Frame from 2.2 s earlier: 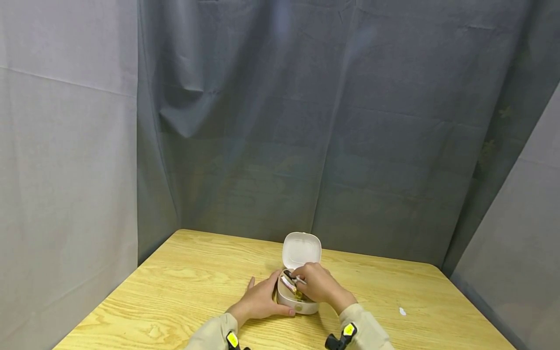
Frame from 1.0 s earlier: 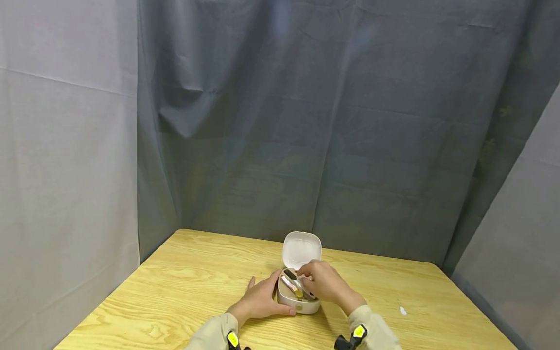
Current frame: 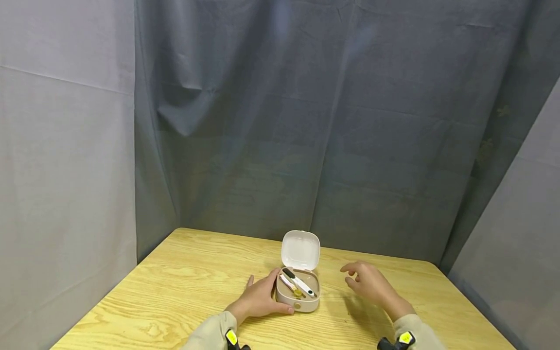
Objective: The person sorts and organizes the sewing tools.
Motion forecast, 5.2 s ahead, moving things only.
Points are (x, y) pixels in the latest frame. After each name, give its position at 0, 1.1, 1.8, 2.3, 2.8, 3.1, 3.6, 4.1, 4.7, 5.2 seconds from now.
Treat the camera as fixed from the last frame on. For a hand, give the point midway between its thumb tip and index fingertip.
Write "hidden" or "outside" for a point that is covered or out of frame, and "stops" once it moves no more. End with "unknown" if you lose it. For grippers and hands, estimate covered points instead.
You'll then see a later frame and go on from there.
right hand: (349, 273) (388, 286) (400, 299) (401, 301) (399, 296) (399, 295) (400, 294) (403, 291) (401, 296) (400, 295)

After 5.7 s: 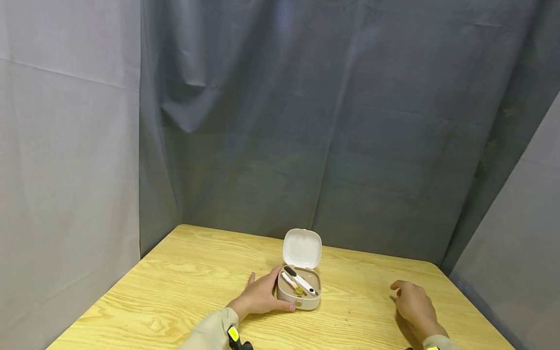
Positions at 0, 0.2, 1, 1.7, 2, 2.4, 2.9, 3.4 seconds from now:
small white needle threader: hidden hidden hidden hidden hidden (346, 270) (323, 270) (309, 273)
right hand: (400, 289) (399, 288) (392, 281) (373, 275) (358, 268) (345, 266) (325, 268) (311, 271)

